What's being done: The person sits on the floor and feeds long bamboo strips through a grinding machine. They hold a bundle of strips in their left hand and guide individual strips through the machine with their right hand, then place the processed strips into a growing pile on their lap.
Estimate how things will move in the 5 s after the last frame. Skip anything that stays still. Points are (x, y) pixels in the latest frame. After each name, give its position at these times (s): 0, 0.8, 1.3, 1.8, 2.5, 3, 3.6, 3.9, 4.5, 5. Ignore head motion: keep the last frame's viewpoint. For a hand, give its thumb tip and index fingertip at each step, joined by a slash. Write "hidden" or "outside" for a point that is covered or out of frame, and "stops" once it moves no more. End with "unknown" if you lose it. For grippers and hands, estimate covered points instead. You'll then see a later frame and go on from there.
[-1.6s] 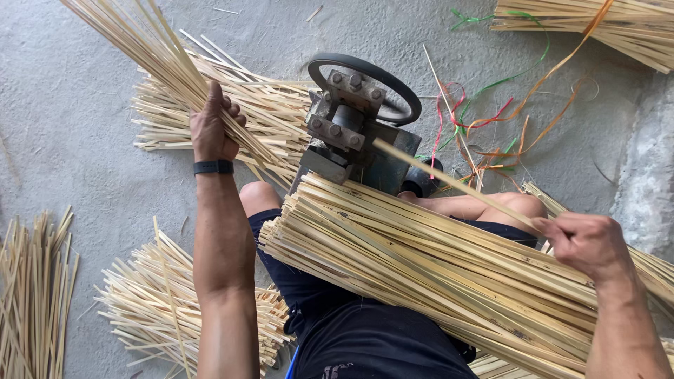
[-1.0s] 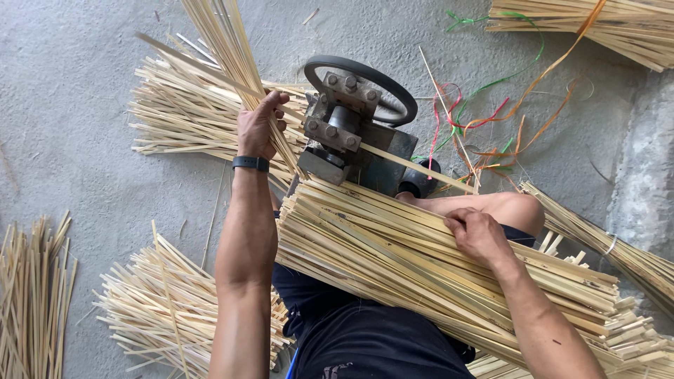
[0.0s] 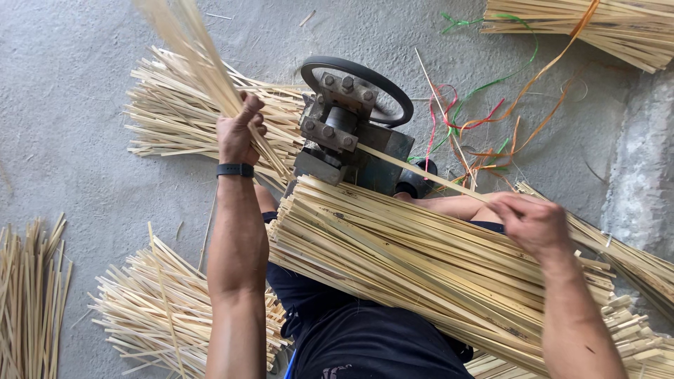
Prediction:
bundle of bamboo strips: (216, 79) (215, 74) (207, 75) (236, 72) (182, 76) (213, 79) (232, 77) (207, 74) (223, 77) (179, 82)
bamboo strip: (511, 208) (153, 61) hidden hidden hidden hidden hidden hidden hidden hidden
bamboo strip: hidden (507, 219) (519, 214) (297, 114) hidden hidden hidden hidden hidden hidden
bamboo strip: hidden hidden hidden hidden (514, 232) (522, 211) (230, 87) (121, 51) hidden hidden
bamboo strip: hidden hidden hidden hidden hidden hidden (483, 222) (514, 208) (241, 87) hidden
left hand: (252, 97)/(247, 94) (241, 88)/(244, 91) (244, 90)/(236, 87) (267, 91)/(263, 88) (212, 83)/(217, 90) (247, 96)/(237, 87) (263, 92)/(260, 87) (230, 82)/(234, 86) (255, 93)/(249, 85) (210, 90)/(216, 95)
right hand: (491, 204)/(495, 197) (501, 224)/(502, 214) (501, 210)/(502, 199) (450, 217)/(454, 212) (516, 236)/(512, 229) (522, 211)/(524, 205) (469, 223)/(470, 217) (469, 191)/(470, 186) (445, 216)/(446, 213) (494, 202)/(494, 191)

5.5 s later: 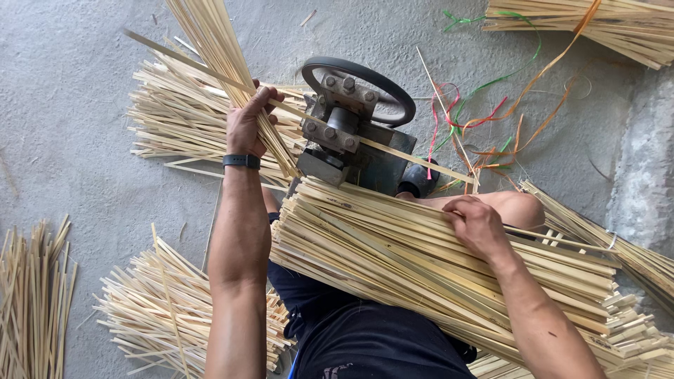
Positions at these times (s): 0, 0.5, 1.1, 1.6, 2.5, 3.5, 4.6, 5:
bundle of bamboo strips: (234, 76) (172, 79) (233, 75) (181, 75) (192, 72) (174, 70) (228, 77) (181, 68)
bamboo strip: (458, 216) (521, 205) (233, 89) hidden hidden hidden hidden hidden
bamboo strip: hidden hidden (474, 222) (517, 206) (139, 61) hidden hidden hidden
bamboo strip: hidden hidden hidden hidden hidden (516, 222) (233, 91) hidden
bamboo strip: hidden hidden hidden hidden hidden hidden (499, 225) (516, 211)
left hand: (263, 89)/(256, 81) (203, 86)/(211, 92) (263, 93)/(256, 85) (219, 89)/(221, 88) (219, 86)/(223, 90) (206, 86)/(214, 89) (259, 95)/(263, 95) (212, 83)/(222, 91)
right hand: (447, 213)/(448, 208) (512, 206)/(515, 201) (453, 218)/(453, 214) (497, 200)/(497, 191) (455, 189)/(457, 180) (511, 216)/(514, 211) (480, 216)/(482, 216) (488, 196)/(489, 196)

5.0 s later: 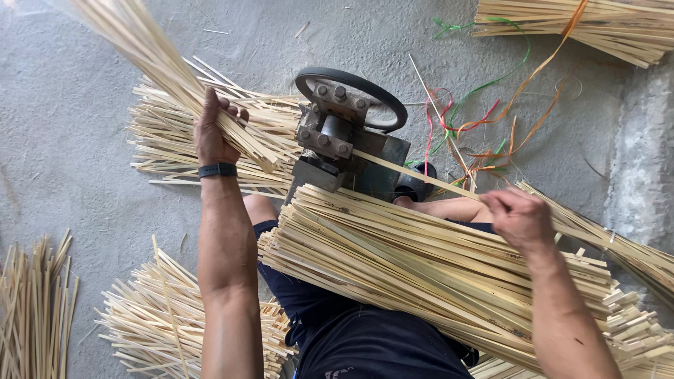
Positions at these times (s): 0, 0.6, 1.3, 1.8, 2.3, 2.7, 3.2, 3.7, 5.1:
bundle of bamboo strips: (177, 79) (221, 83) (212, 87) (209, 86) (201, 86) (219, 85) (173, 84) (219, 84) (207, 84)
bamboo strip: (511, 211) (218, 88) hidden hidden hidden hidden hidden hidden hidden
bamboo strip: hidden (483, 227) (425, 177) (149, 68) hidden hidden hidden hidden hidden
bamboo strip: hidden hidden hidden (504, 225) (462, 186) (219, 92) hidden hidden hidden
bamboo strip: hidden hidden hidden hidden hidden (470, 228) (511, 212) (239, 104) hidden
left hand: (207, 92)/(218, 100) (255, 103)/(257, 100) (247, 108)/(241, 98) (244, 101)/(241, 99) (240, 109)/(231, 99) (255, 104)/(257, 99) (216, 100)/(212, 98) (253, 104)/(252, 100) (238, 99)/(236, 95)
right hand: (482, 196)/(484, 196) (464, 221)/(464, 215) (454, 213)/(460, 199) (489, 222)/(493, 217) (463, 206)/(465, 193) (455, 222)/(456, 219) (483, 200)/(480, 200) (452, 231)/(450, 229) (519, 221)/(528, 219)

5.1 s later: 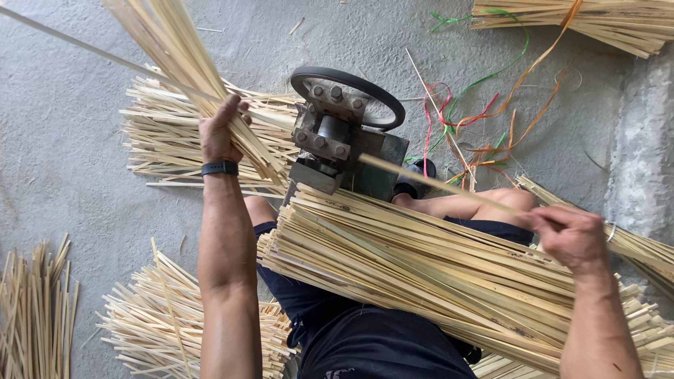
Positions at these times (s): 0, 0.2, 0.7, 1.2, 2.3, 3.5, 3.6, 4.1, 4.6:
bundle of bamboo strips: (200, 82) (171, 77) (211, 87) (213, 84) (240, 91) hidden hidden hidden hidden
bamboo strip: (521, 215) (529, 209) (414, 173) (163, 66) hidden hidden hidden hidden hidden
bamboo strip: hidden hidden hidden (498, 233) (191, 67) hidden hidden hidden hidden
bamboo strip: hidden hidden hidden hidden hidden hidden hidden (505, 191) (413, 161)
left hand: (232, 98)/(230, 94) (207, 91)/(210, 93) (248, 109)/(239, 99) (246, 100)/(241, 95) (267, 99)/(266, 93) (223, 203)/(221, 190) (261, 197)/(264, 181) (330, 199)/(333, 185) (267, 95)/(254, 95)
right hand: (518, 217)/(527, 215) (525, 209)/(534, 206) (444, 207)/(448, 197) (467, 225)/(468, 219) (436, 226)/(440, 217) (439, 211)/(437, 204) (439, 214)/(439, 209) (513, 190)/(520, 189) (438, 207)/(437, 201)

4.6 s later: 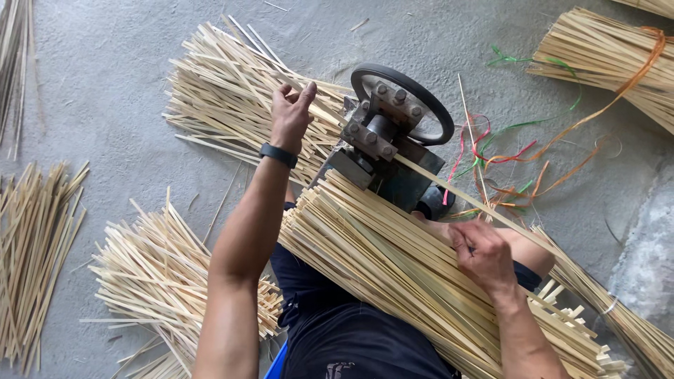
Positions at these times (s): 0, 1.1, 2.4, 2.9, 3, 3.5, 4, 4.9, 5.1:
thin bundle of bamboo strips: hidden (285, 71) (288, 71) (277, 64) (258, 58) (267, 74) (274, 56) (285, 69) (248, 57)
bamboo strip: hidden hidden (456, 197) (204, 29) (197, 34) hidden hidden hidden hidden
bamboo strip: hidden hidden hidden (520, 258) (540, 246) (413, 156) (228, 30) hidden hidden
bamboo strip: hidden hidden hidden hidden hidden hidden (496, 256) (424, 175) (328, 110)
bamboo strip: hidden hidden hidden hidden hidden hidden hidden (472, 248) (493, 259)
left hand: (311, 85)/(297, 82) (304, 79)/(310, 85) (308, 84)/(308, 91) (287, 74)/(296, 81) (267, 68)/(280, 74) (286, 81)/(289, 85) (281, 56)/(293, 64) (267, 70)/(302, 83) (263, 57)/(279, 61)
right hand: (452, 230)/(452, 224) (444, 239)/(445, 235) (463, 223)/(466, 214) (516, 252)/(519, 251) (540, 246)/(545, 247) (495, 213)/(518, 193) (479, 255)/(482, 247) (458, 239)/(461, 228) (475, 248)/(473, 245)

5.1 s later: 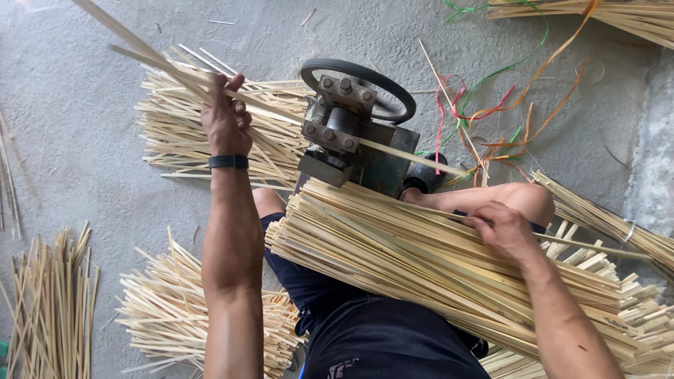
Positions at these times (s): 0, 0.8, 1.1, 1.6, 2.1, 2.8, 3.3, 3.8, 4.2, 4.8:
thin bundle of bamboo strips: (195, 84) (215, 88) (231, 85) (181, 90) (231, 82) (178, 92) (234, 88) (210, 89) (206, 93) (250, 102)
bamboo strip: (490, 225) (380, 153) (205, 82) hidden hidden hidden hidden hidden hidden hidden
bamboo strip: hidden hidden hidden (519, 220) (401, 165) (92, 47) hidden hidden hidden hidden
bamboo strip: hidden hidden hidden hidden hidden (522, 198) (309, 126) (139, 67) hidden hidden
bamboo strip: hidden hidden hidden hidden hidden hidden hidden (502, 229) (504, 202) (241, 99)
left hand: (209, 81)/(229, 79) (241, 100)/(252, 110) (250, 92)/(262, 100) (199, 97)/(220, 97) (258, 103)/(265, 110) (189, 93)/(210, 95) (255, 98)/(264, 106) (220, 92)/(234, 97) (232, 105)/(241, 108) (265, 100)/(275, 109)
right hand: (469, 219)/(467, 215) (448, 223)/(450, 208) (472, 227)/(471, 223) (530, 223)/(531, 218) (454, 213)/(452, 201) (515, 200)/(519, 194) (457, 230)/(458, 222) (498, 230)/(502, 225) (497, 207)/(503, 196) (473, 227)/(472, 220)

